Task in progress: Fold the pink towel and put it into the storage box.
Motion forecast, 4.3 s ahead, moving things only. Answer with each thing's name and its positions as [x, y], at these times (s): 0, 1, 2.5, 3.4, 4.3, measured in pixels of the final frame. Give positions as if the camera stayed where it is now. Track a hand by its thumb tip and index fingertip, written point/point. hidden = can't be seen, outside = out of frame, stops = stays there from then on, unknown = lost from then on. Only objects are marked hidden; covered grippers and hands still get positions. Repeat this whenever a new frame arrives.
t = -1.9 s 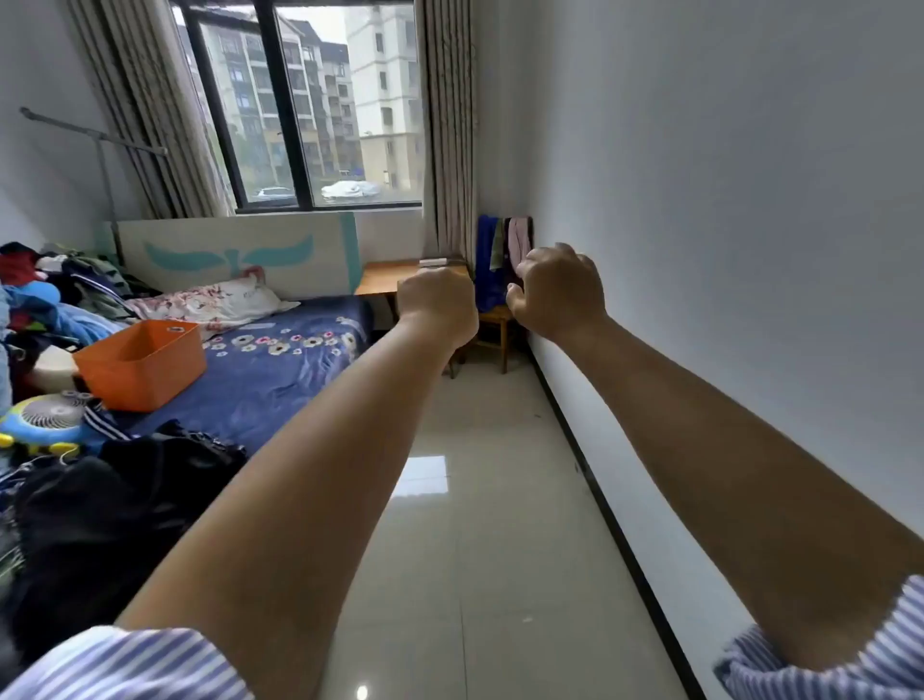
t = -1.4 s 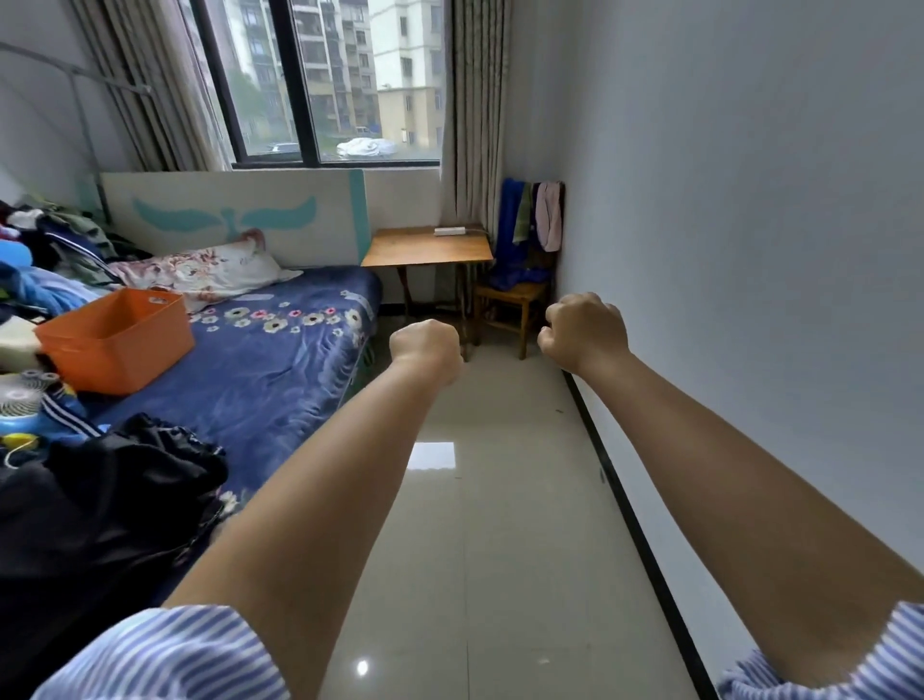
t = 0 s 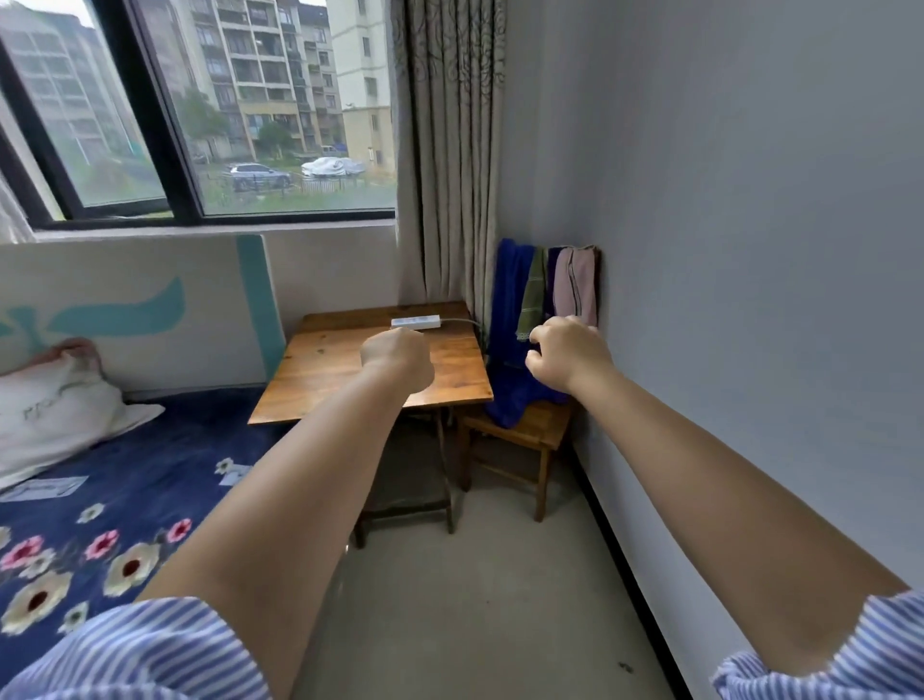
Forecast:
pink towel with striped border: [575, 284] [575, 284] [548, 239] [353, 337] [358, 393]
left hand: [412, 356]/[411, 359] [505, 256]/[503, 262] [534, 207]/[535, 211] [314, 308]/[314, 313] [310, 374]/[313, 382]
right hand: [529, 344]/[533, 333] [566, 256]/[567, 260] [564, 210]/[565, 211] [375, 290]/[374, 292] [371, 349]/[372, 351]

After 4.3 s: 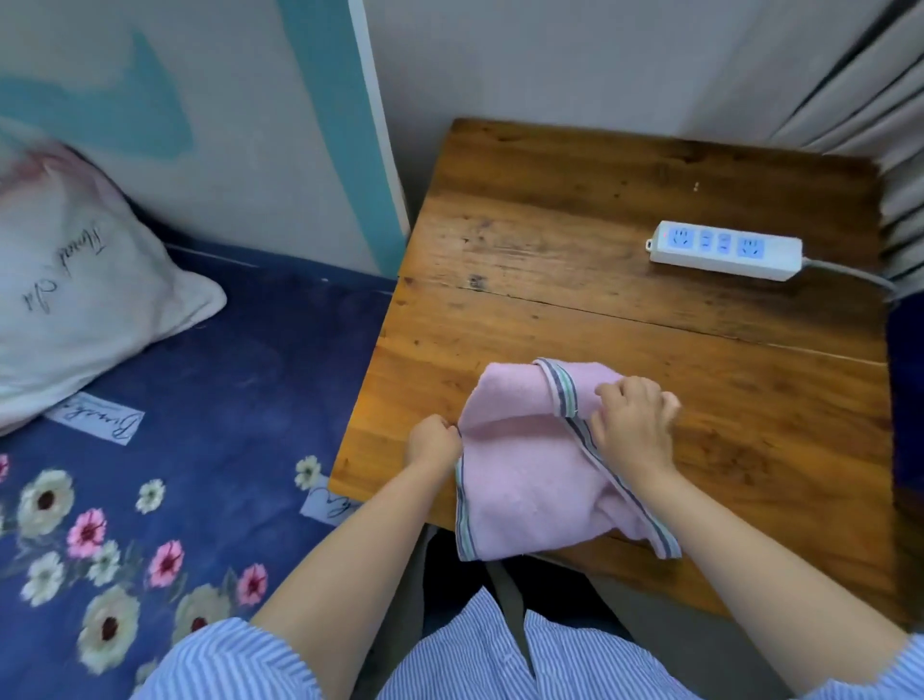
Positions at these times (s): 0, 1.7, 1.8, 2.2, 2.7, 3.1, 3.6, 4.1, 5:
pink towel with striped border: [541, 465] [553, 457] [554, 457] [563, 436] [569, 167] [541, 163] [505, 367] [505, 359] [530, 108]
right hand: [606, 410]/[606, 412] [661, 434]/[647, 445] [666, 433]/[653, 445] [706, 375]/[686, 377] outside/[763, 24] [730, 110]/[719, 125] [633, 432]/[628, 437] [615, 393]/[606, 386] [793, 2]/[776, 33]

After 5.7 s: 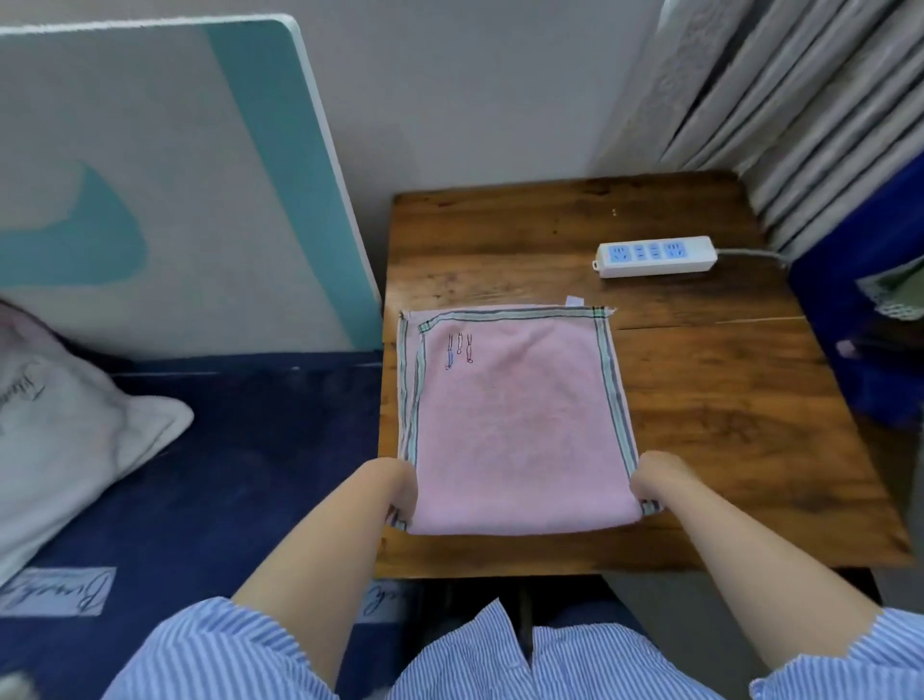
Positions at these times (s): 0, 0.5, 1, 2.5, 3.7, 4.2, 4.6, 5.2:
pink towel with striped border: [517, 423] [517, 452] [523, 448] [513, 434] [516, 443] [500, 192] [506, 303] [507, 223]
left hand: [397, 515]/[392, 518] [396, 534]/[383, 536] [436, 380]/[440, 376] [413, 332]/[406, 340] [410, 341]/[402, 338] [321, 179]/[339, 162] [290, 198]/[310, 180] [333, 183]/[345, 173]
right hand: [641, 491]/[643, 488] [636, 538]/[648, 525] [595, 346]/[584, 343] [572, 320]/[569, 321] [600, 339]/[590, 325] [677, 162]/[664, 161] [702, 170]/[707, 186] [686, 184]/[678, 184]

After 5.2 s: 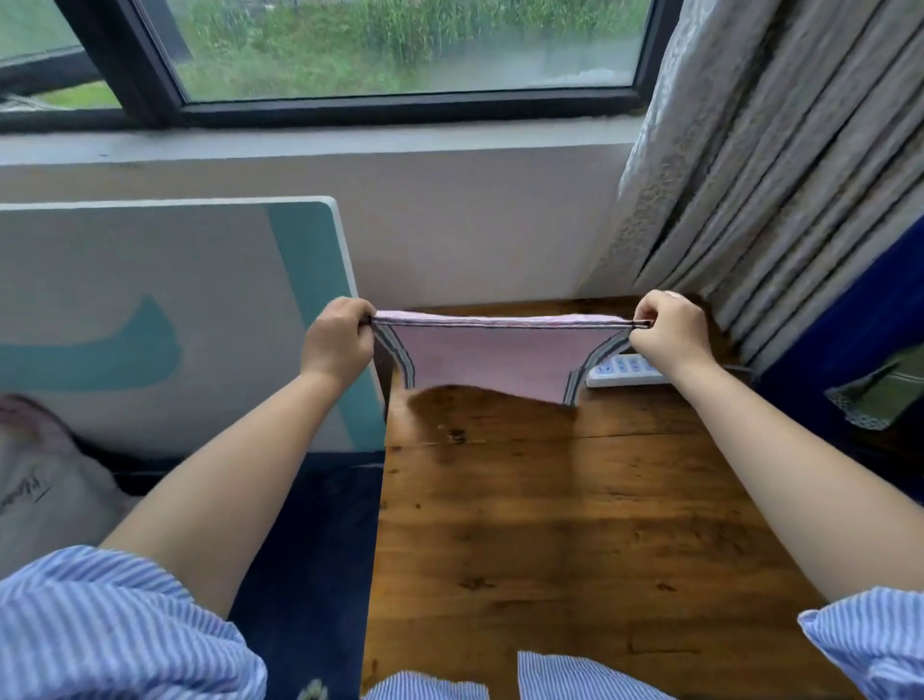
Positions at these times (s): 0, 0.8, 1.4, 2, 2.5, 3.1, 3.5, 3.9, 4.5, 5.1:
pink towel with striped border: [498, 354] [500, 502] [500, 510] [506, 513] [506, 514] [502, 509] [500, 504] [499, 504] [500, 511] [500, 511]
left hand: [355, 322]/[365, 313] [374, 603]/[389, 598] [421, 556]/[423, 563] [491, 435]/[475, 430] [489, 442]/[474, 434] [411, 410]/[399, 410] [409, 407]/[406, 408] [405, 407]/[402, 406] [456, 425]/[447, 404] [464, 452]/[450, 430]
right hand: [644, 328]/[638, 326] [621, 613]/[609, 599] [594, 538]/[597, 535] [583, 413]/[589, 406] [547, 423]/[549, 412] [507, 427]/[516, 413] [507, 426]/[518, 411] [507, 426]/[516, 407] [537, 425]/[541, 407] [547, 468]/[550, 447]

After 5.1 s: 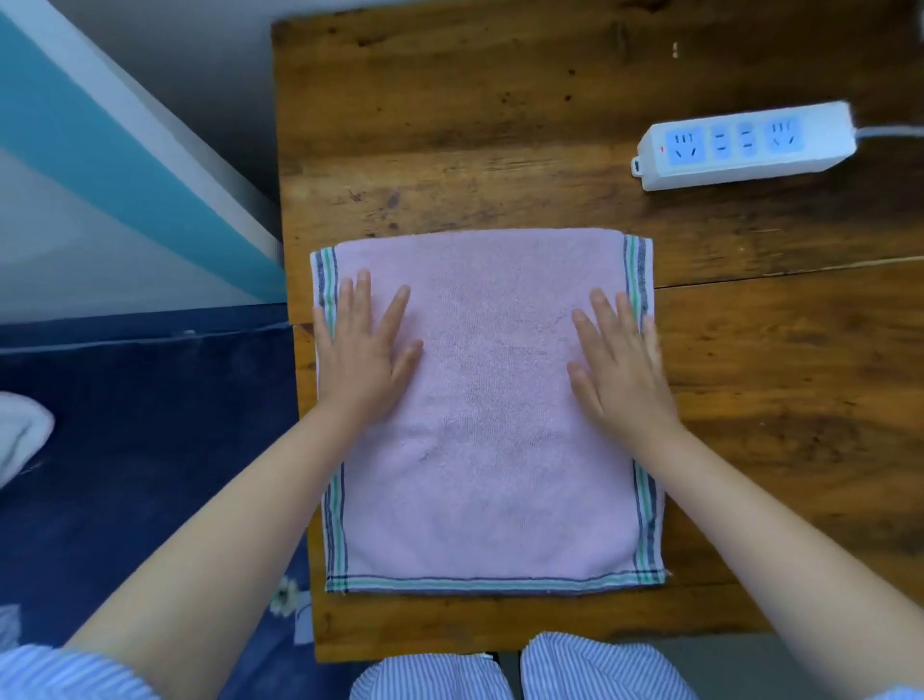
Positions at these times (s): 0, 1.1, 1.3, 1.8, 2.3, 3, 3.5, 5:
pink towel with striped border: [488, 410] [488, 410] [488, 410] [500, 437] [514, 513] [506, 459] [503, 452] [503, 452]
left hand: [423, 333]/[399, 282] [384, 607]/[382, 586] [373, 643]/[380, 568] [392, 639]/[409, 620] [389, 588]/[374, 604] [335, 422]/[334, 428] [382, 447]/[353, 406] [454, 545]/[411, 472]
right hand: [568, 354]/[572, 308] [620, 634]/[593, 601] [634, 668]/[599, 613] [615, 625]/[607, 623] [649, 564]/[642, 574] [601, 369]/[616, 367] [586, 409]/[582, 369] [647, 576]/[673, 494]

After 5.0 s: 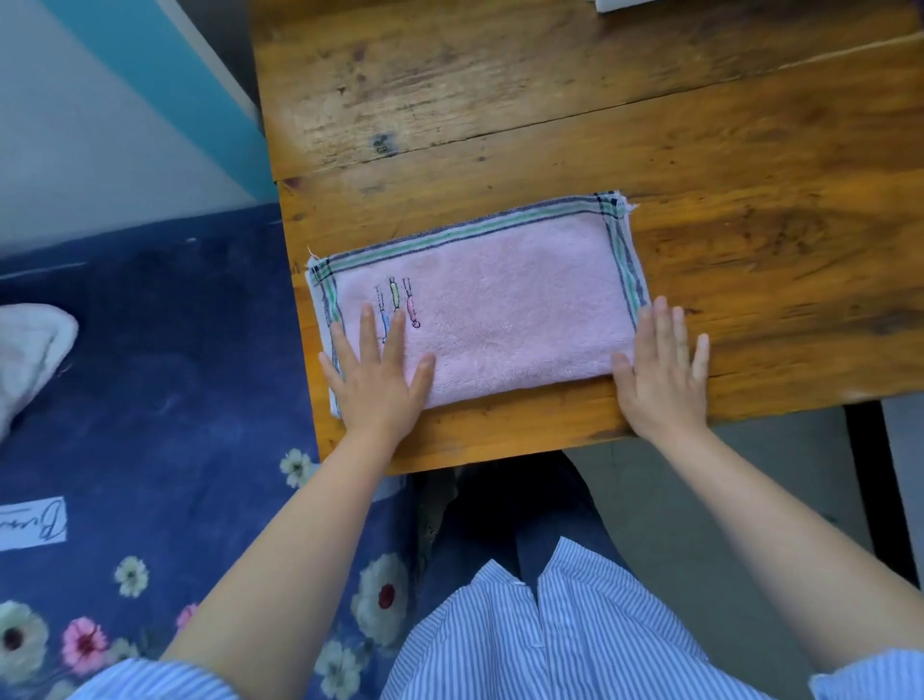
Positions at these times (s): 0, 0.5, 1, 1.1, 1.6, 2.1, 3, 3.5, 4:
pink towel with striped border: [484, 303] [484, 303] [506, 323] [518, 312] [605, 264] [582, 293] [576, 295] [576, 295] [563, 283]
left hand: [437, 350]/[397, 308] [546, 260]/[549, 233] [602, 183]/[616, 183] [611, 159]/[618, 165] [584, 90]/[606, 80] [437, 320]/[472, 305] [586, 257]/[586, 207] [586, 251]/[575, 216] [636, 419]/[590, 353]
right hand: [616, 355]/[645, 302] [632, 332]/[668, 326] [683, 286]/[668, 275] [705, 251]/[690, 244] [761, 165]/[744, 159] [625, 393]/[615, 390] [608, 270]/[629, 237] [657, 290]/[629, 255] [668, 309]/[619, 296]

